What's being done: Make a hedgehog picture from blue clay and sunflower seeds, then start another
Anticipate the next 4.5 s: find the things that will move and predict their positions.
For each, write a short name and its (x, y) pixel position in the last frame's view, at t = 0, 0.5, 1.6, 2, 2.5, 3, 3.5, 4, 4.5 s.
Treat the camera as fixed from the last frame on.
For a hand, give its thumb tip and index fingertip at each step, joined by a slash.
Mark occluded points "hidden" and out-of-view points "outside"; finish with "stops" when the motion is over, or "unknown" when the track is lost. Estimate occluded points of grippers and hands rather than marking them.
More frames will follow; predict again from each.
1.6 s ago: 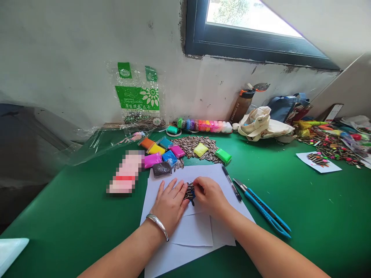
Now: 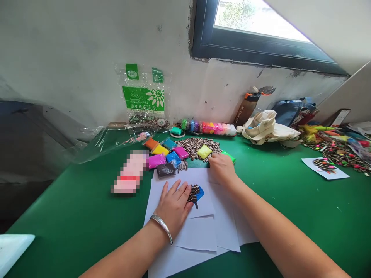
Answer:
striped sunflower seed: hidden (204, 185) (197, 191) (201, 191) (199, 191) hidden hidden hidden hidden
right hand: (212, 163)/(211, 166) (208, 183)/(206, 187) (202, 192)/(200, 197) (204, 192)/(203, 193) (204, 193)/(203, 199) (211, 161)/(210, 165) (207, 166)/(206, 167) (209, 166)/(206, 169) (214, 167)/(210, 167)

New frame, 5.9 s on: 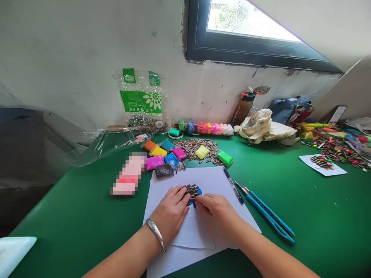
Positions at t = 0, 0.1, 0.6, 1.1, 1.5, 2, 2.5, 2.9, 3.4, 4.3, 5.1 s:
striped sunflower seed: (195, 198) (195, 199) (201, 192) (196, 194) (196, 194) (199, 194) (197, 195) (197, 194) hidden hidden hidden
left hand: (187, 206)/(192, 196) (187, 206)/(192, 196) (188, 206)/(193, 195) (188, 207)/(193, 196) (188, 209)/(194, 197) (189, 209)/(195, 198) (189, 209)/(195, 197) (189, 209)/(195, 198) (189, 211)/(193, 197) (187, 208)/(192, 195) (188, 205)/(190, 188)
right hand: (200, 202)/(201, 211) (200, 202)/(201, 211) (205, 193)/(201, 198) (200, 194)/(197, 197) (201, 194)/(198, 200) (203, 195)/(199, 195) (203, 195)/(200, 200) (203, 194)/(199, 198) (210, 162)/(209, 165) (203, 185)/(199, 188) (203, 185)/(199, 190)

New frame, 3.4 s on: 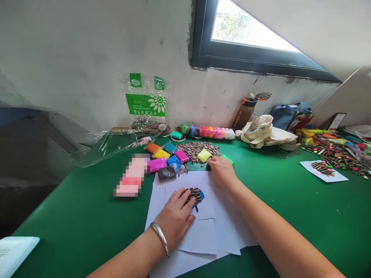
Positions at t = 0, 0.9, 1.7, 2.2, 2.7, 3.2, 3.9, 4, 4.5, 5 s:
striped sunflower seed: hidden hidden hidden hidden hidden hidden hidden hidden (205, 178) (202, 191)
left hand: (191, 214)/(196, 199) (190, 210)/(195, 198) (191, 207)/(192, 190) stops
right hand: (212, 165)/(211, 168) (205, 188)/(202, 191) (205, 188)/(202, 192) (207, 188)/(203, 190) (206, 190)/(205, 196) (211, 180)/(209, 185) (204, 168)/(202, 169) (205, 167)/(202, 168) (209, 176)/(204, 177) (206, 191)/(201, 191)

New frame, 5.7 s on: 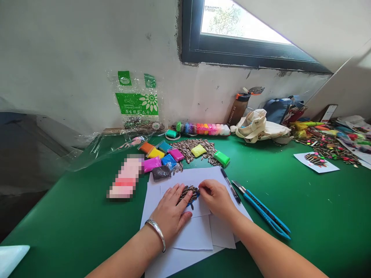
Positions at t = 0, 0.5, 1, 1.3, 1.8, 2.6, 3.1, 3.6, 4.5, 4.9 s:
striped sunflower seed: hidden hidden hidden hidden hidden hidden hidden (203, 188) (197, 194) (200, 195)
right hand: (202, 188)/(199, 190) (201, 191)/(198, 194) (202, 190)/(201, 194) (201, 190)/(200, 194) (200, 190)/(199, 193) (207, 163)/(203, 164) (202, 161)/(201, 162) (208, 188)/(203, 187) (202, 193)/(199, 198) (204, 194)/(202, 196)

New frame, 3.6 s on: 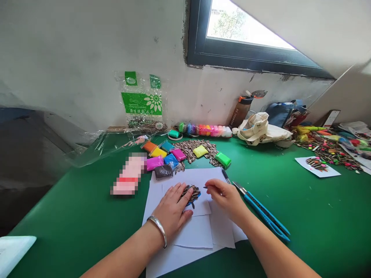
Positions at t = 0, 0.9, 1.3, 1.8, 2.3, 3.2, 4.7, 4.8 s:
striped sunflower seed: (205, 188) (199, 193) (201, 194) (199, 193) (197, 192) hidden hidden hidden
left hand: (189, 209)/(192, 191) (187, 205)/(192, 191) (187, 205)/(191, 190) (187, 205)/(192, 191) (189, 207)/(195, 191) (191, 209)/(189, 189) (172, 188)/(176, 182) (173, 190)/(177, 184)
right hand: (209, 187)/(205, 187) (203, 192)/(201, 197) (205, 193)/(203, 196) (204, 194)/(202, 198) (203, 191)/(197, 192) (202, 193)/(195, 187) (192, 204)/(182, 195) (186, 211)/(177, 198)

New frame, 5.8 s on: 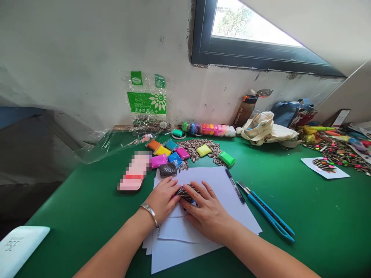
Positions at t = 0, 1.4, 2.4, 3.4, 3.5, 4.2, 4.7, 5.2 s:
green clay packet: (227, 159) (227, 159) (192, 171) (189, 174) (189, 175) (186, 178) (180, 173) (184, 177)
left hand: (178, 196)/(183, 187) (180, 195)/(182, 185) (179, 180)/(177, 168) (192, 175)/(188, 172) (191, 177)/(188, 173) (189, 180)/(186, 175) (182, 175)/(179, 171) (186, 180)/(184, 174)
right hand: (191, 213)/(182, 203) (214, 185)/(206, 179) (200, 176)/(192, 161) (200, 172)/(198, 174) (199, 173)/(195, 172) (197, 177)/(197, 178) (197, 177)/(197, 181) (195, 179)/(195, 178)

